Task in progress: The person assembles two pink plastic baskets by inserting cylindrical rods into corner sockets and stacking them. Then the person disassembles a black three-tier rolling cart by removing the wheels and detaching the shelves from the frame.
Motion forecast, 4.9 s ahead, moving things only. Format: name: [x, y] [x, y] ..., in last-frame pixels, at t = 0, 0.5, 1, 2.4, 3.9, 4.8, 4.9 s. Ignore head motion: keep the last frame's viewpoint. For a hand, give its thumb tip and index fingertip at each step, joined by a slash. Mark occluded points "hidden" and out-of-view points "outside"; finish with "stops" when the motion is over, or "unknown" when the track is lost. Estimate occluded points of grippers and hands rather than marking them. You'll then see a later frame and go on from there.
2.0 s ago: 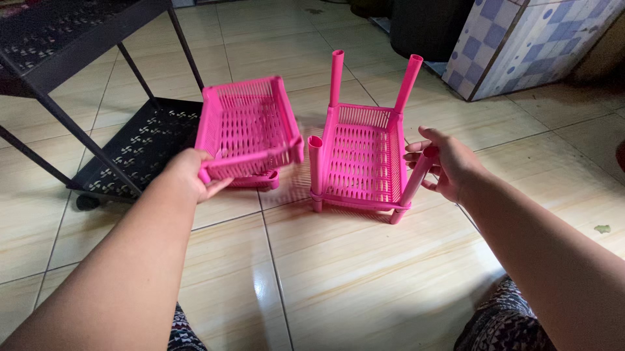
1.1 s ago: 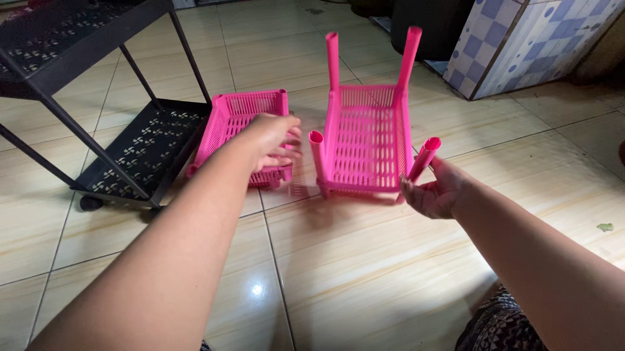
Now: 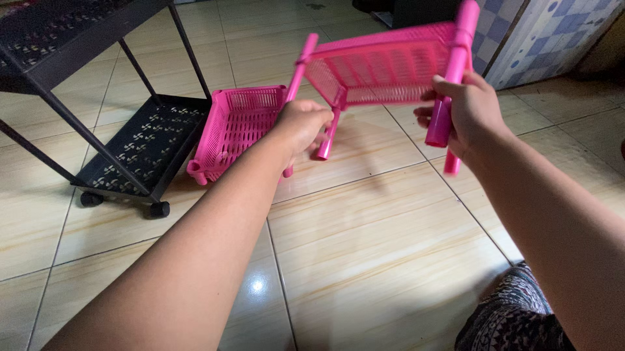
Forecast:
pink slotted basket with feet: [386, 68] [349, 19] [371, 33] [366, 128] [370, 126] [373, 85] [373, 87]
pink cylindrical rod: [445, 99] [408, 65] [418, 40] [373, 121] [384, 126] [416, 95] [415, 100]
pink cylindrical rod: [294, 90] [334, 184] stops
left hand: [331, 115]/[331, 117] [310, 29]/[309, 39] [314, 43]/[317, 48] [335, 61]/[319, 58] [347, 78]/[322, 52] [349, 62]/[336, 56] [352, 63]/[346, 62]
right hand: [439, 79]/[439, 75] [378, 26]/[378, 23] [392, 28]/[395, 16] [353, 69]/[325, 101] [360, 68]/[357, 96] [380, 17]/[373, 63] [376, 26]/[376, 71]

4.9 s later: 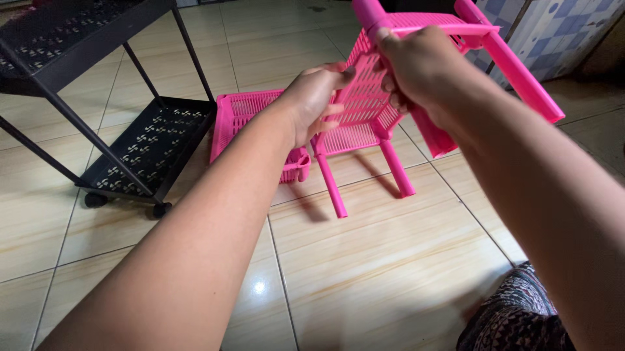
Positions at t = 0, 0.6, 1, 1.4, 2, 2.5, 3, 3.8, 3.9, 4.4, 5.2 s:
pink slotted basket with feet: [376, 90] [381, 89] [380, 91] [376, 90] [369, 101] [364, 107] [361, 101] [361, 101] [361, 101] [361, 101] [398, 79]
pink cylindrical rod: [418, 102] [408, 126] [409, 126] [405, 134] [400, 115] [396, 118] [338, 113] [262, 142] [274, 130] stops
pink cylindrical rod: [522, 78] [522, 78] [522, 78] [522, 78] [522, 78] [522, 78] [522, 78] [522, 78] [522, 78] [522, 78] [451, 55]
left hand: [355, 66]/[349, 65] [362, 30]/[355, 58] [358, 39]/[353, 66] [359, 29]/[348, 63] [342, 41]/[342, 69] [339, 61]/[326, 66] [304, 82]/[309, 109] [278, 129]/[274, 136] [278, 123]/[275, 134] [293, 108]/[295, 121] [305, 101]/[314, 116]
right hand: [379, 29]/[378, 73] [359, 54]/[365, 91] [359, 60]/[353, 95] [351, 62]/[365, 107] [352, 74]/[353, 87] [378, 64]/[359, 93] [350, 103]/[345, 96] [329, 151]/[323, 135] [335, 149]/[329, 135] [462, 94]/[422, 94] [467, 34]/[436, 37]

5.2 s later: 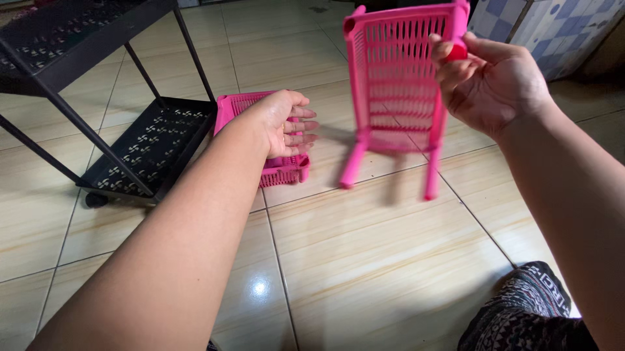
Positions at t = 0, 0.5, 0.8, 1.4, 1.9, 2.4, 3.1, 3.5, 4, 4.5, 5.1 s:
pink slotted basket with feet: [400, 78] [422, 87] [382, 119] [376, 131] [386, 128] [378, 126] [380, 124] [373, 126] stops
pink cylindrical rod: [455, 53] [375, 92] [347, 147] [362, 170] [353, 170] [348, 163] [364, 169] [337, 115] [267, 141] [262, 150] [263, 146]
left hand: [306, 101]/[315, 115] [321, 106]/[324, 112] [329, 131]/[327, 123] [324, 133]/[322, 138] [320, 133]/[323, 144] [321, 125]/[311, 108] [323, 118]/[318, 115] [292, 100]/[292, 110] [257, 126]/[263, 128] [258, 137]/[260, 134] [284, 106]/[282, 104]
right hand: [469, 32]/[438, 36] [373, 118]/[372, 131] [357, 166]/[355, 177] [349, 154]/[339, 171] [335, 133]/[323, 152] [316, 127]/[318, 144] [320, 123]/[327, 155] [336, 77]/[332, 95] [262, 151]/[255, 133] [263, 164]/[252, 155] [335, 143]/[332, 147]

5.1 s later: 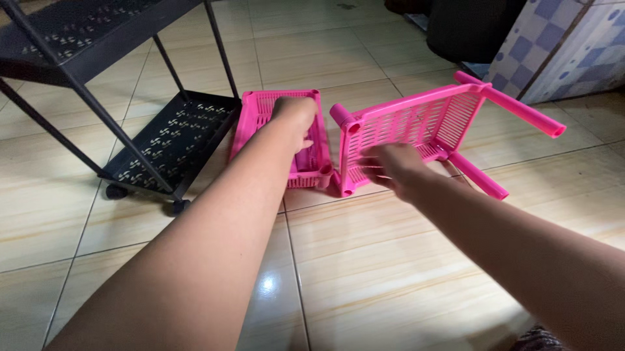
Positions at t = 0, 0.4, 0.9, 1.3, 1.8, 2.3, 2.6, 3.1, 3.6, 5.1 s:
pink slotted basket with feet: [405, 137] [405, 137] [426, 74] [431, 100] [415, 100] [413, 102] [428, 78] [424, 75] [416, 77] [413, 67]
pink cylindrical rod: [524, 112] [524, 112] [524, 112] [446, 82] [403, 80] [398, 93] [394, 116] [380, 130] stops
left hand: [313, 109]/[311, 107] [361, 124]/[359, 122] [370, 103]/[358, 110] [449, 53]/[432, 71] [406, 60]/[402, 71] [389, 64]/[358, 82] [368, 51]/[344, 70] [364, 63]/[362, 72] [355, 68]/[353, 78] [354, 70]/[354, 81]
right hand: [363, 150]/[360, 154] [426, 92]/[419, 106] [398, 65]/[401, 72] [364, 108]/[368, 106] [421, 28]/[376, 69] [387, 43]/[369, 66] [378, 69]/[358, 91] [374, 77]/[349, 104] [363, 77]/[350, 109] [361, 84]/[353, 110]

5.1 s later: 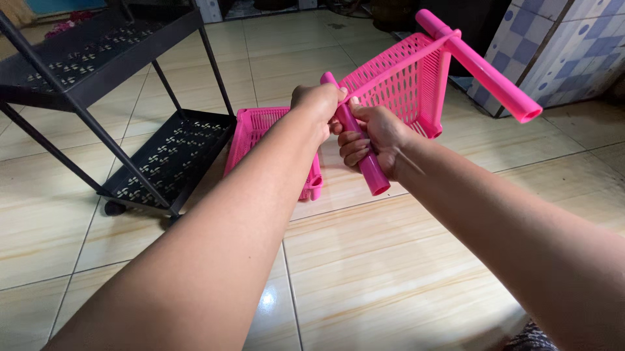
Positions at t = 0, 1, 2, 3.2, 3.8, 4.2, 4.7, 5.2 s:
pink slotted basket with feet: [395, 88] [382, 114] [380, 113] [369, 110] [368, 115] [368, 115] [368, 110] [404, 115]
pink cylindrical rod: [363, 148] [397, 137] [395, 141] [385, 146] [302, 162] [266, 173] hidden hidden
left hand: [342, 90]/[342, 100] [358, 74]/[359, 86] [367, 62]/[357, 78] [354, 104]/[357, 108] [316, 164]/[318, 172] [301, 138]/[281, 145] [308, 88]/[300, 91] [379, 58]/[359, 53]
right hand: [349, 103]/[342, 128] [364, 82]/[358, 114] [364, 86]/[366, 108] [377, 105]/[368, 119] [366, 143]/[367, 152] [381, 52]/[374, 80] [361, 65]/[363, 75] [352, 151]/[360, 155]

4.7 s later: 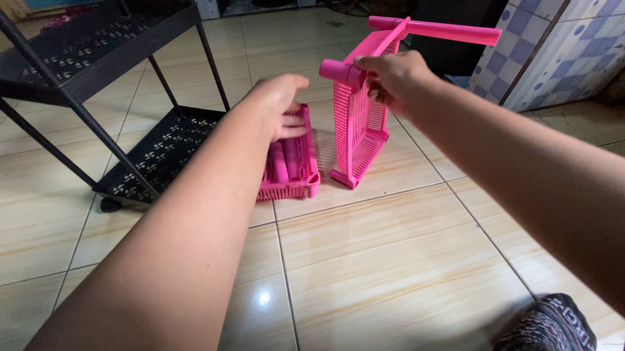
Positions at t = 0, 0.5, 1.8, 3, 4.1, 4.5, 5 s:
pink slotted basket with feet: [365, 105] [401, 110] [381, 112] [361, 110] [380, 147] [388, 138] [388, 142]
pink cylindrical rod: [454, 32] [454, 32] [398, 132] [409, 148] [386, 107] [330, 114] hidden
left hand: [305, 83]/[297, 87] [376, 54]/[356, 48] [408, 161]/[397, 156] [350, 118]/[341, 98] [391, 97]/[381, 121] [331, 122]/[328, 125] [335, 117]/[331, 120]
right hand: [358, 61]/[361, 71] [350, 147]/[357, 151] [370, 98]/[364, 108] [363, 95]/[376, 126] [395, 47]/[365, 87] [376, 81]/[367, 103] [361, 135]/[356, 115]

